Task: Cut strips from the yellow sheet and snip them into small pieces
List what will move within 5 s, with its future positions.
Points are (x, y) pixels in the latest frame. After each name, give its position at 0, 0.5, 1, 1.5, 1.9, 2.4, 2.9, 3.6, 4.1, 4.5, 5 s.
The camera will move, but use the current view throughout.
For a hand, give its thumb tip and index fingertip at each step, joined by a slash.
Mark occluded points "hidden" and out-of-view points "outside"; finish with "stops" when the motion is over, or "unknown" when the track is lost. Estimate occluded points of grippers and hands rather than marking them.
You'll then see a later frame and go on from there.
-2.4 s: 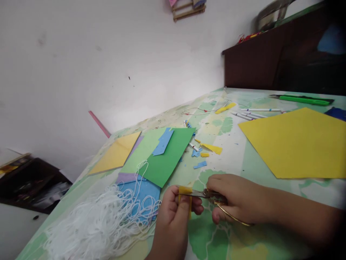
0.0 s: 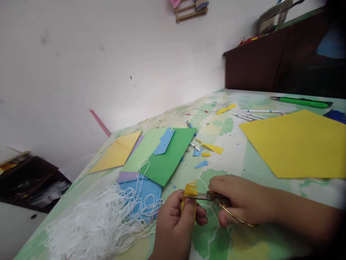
left hand: (195, 195)/(199, 202) (194, 194)/(199, 203) (195, 194)/(200, 200) (197, 195)/(200, 204) (196, 194)/(200, 206) (197, 195)/(201, 206) (193, 195)/(198, 200) (195, 192)/(196, 205) (194, 192)/(196, 206) (194, 192)/(196, 205) (189, 190)/(191, 198)
right hand: (215, 226)/(219, 204) (215, 225)/(220, 204) (216, 225)/(220, 204) (217, 226)/(220, 205) (215, 222)/(218, 204) (215, 224)/(219, 205) (217, 226)/(219, 203) (215, 224)/(218, 202) (214, 221)/(218, 203) (213, 214)/(220, 203) (217, 224)/(221, 202)

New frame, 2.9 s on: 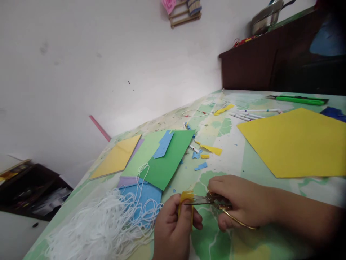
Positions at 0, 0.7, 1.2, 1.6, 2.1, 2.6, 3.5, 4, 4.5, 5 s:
left hand: (191, 199)/(196, 204) (193, 196)/(194, 209) (192, 196)/(194, 211) (192, 196)/(194, 209) (187, 195)/(190, 202) (187, 193)/(189, 197) (185, 192)/(188, 195) (183, 192)/(187, 201) stops
right hand: (216, 230)/(219, 205) (214, 228)/(217, 205) (213, 225)/(218, 206) (213, 217)/(219, 206) (217, 228)/(220, 204) (215, 226)/(219, 203) (214, 221)/(220, 204) (213, 219)/(219, 205) (211, 220)/(217, 206) (212, 215)/(220, 206)

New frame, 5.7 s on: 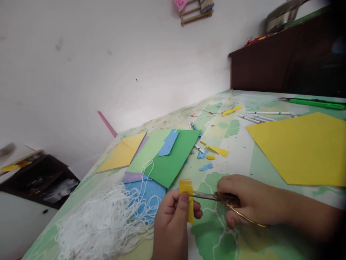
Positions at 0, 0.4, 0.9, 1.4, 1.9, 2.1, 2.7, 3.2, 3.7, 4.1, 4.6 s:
gold-handled scissors: (222, 198) (221, 198) (219, 198) (220, 198) (219, 197) (218, 197) (220, 198) (219, 197) (219, 193) (218, 191) (218, 194)
small yellow paper strip: (189, 199) (190, 199) (190, 197) (190, 198) (190, 198) (190, 198) (190, 200) (189, 196) (191, 196) (181, 191) (189, 195)
left hand: (187, 190)/(190, 202) (188, 191)/(192, 201) (189, 188)/(192, 197) (189, 188)/(189, 199) (189, 188)/(190, 199) (188, 188)/(190, 200) (187, 188)/(190, 197) (186, 186)/(189, 189) (187, 189)/(186, 182) (178, 185)/(179, 192) (186, 189)/(185, 193)
right hand: (223, 226)/(230, 206) (222, 225)/(229, 207) (218, 222)/(225, 208) (217, 217)/(225, 209) (217, 214)/(225, 208) (217, 214)/(225, 208) (221, 222)/(228, 206) (221, 222)/(228, 204) (219, 214)/(228, 202) (218, 211)/(228, 199) (218, 217)/(227, 203)

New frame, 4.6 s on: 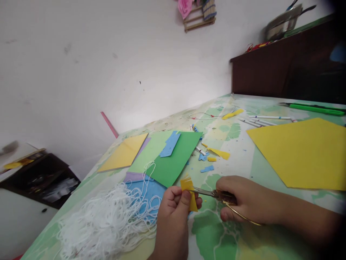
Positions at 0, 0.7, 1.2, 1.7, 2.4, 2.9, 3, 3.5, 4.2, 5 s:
gold-handled scissors: (219, 195) (221, 199) (220, 199) (220, 199) (220, 199) (219, 192) (222, 182) (225, 168) (223, 181) (214, 190)
small yellow paper strip: (191, 194) (199, 201) (199, 201) (198, 201) (189, 198) (193, 198) (194, 192) (207, 190) (217, 207) (180, 172)
left hand: (188, 189)/(187, 193) (197, 193)/(196, 199) (197, 193)/(195, 202) (197, 193)/(193, 201) (186, 189)/(185, 199) (192, 190)/(190, 194) (195, 190)/(193, 192) (208, 198)/(203, 190) (213, 199)/(211, 204) (177, 177)/(177, 175)
right hand: (219, 217)/(228, 203) (221, 223)/(228, 208) (220, 223)/(228, 208) (220, 225)/(227, 208) (222, 225)/(229, 206) (221, 213)/(230, 202) (219, 198)/(228, 193) (214, 182)/(218, 178) (212, 191)/(215, 188) (209, 200)/(223, 201)

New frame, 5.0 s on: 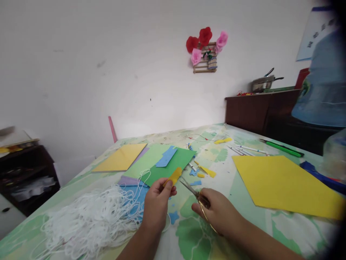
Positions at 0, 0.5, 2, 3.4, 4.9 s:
gold-handled scissors: (199, 197) (198, 199) (208, 188) stops
small yellow paper strip: (175, 177) (184, 177) (205, 162) (203, 163) (207, 163)
left hand: (173, 180)/(172, 180) (181, 180)/(182, 181) (202, 161)/(201, 162) (201, 161)/(199, 163) (206, 165)/(207, 173)
right hand: (194, 204)/(205, 207) (194, 208)/(203, 212) (201, 189)/(204, 194) (202, 190)/(205, 197) (200, 189)/(203, 194)

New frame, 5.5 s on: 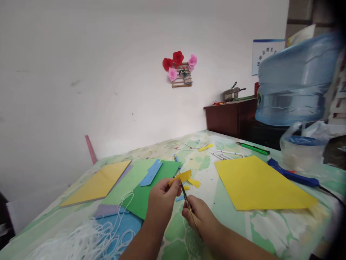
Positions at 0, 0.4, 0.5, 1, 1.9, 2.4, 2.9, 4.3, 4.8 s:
right hand: (180, 208)/(186, 212) (179, 208)/(187, 211) (178, 208)/(187, 211) (180, 207)/(189, 211) (179, 205)/(186, 209) (180, 206)/(186, 209) (180, 208)/(187, 210) (187, 212)/(181, 214) (186, 210)/(183, 215)

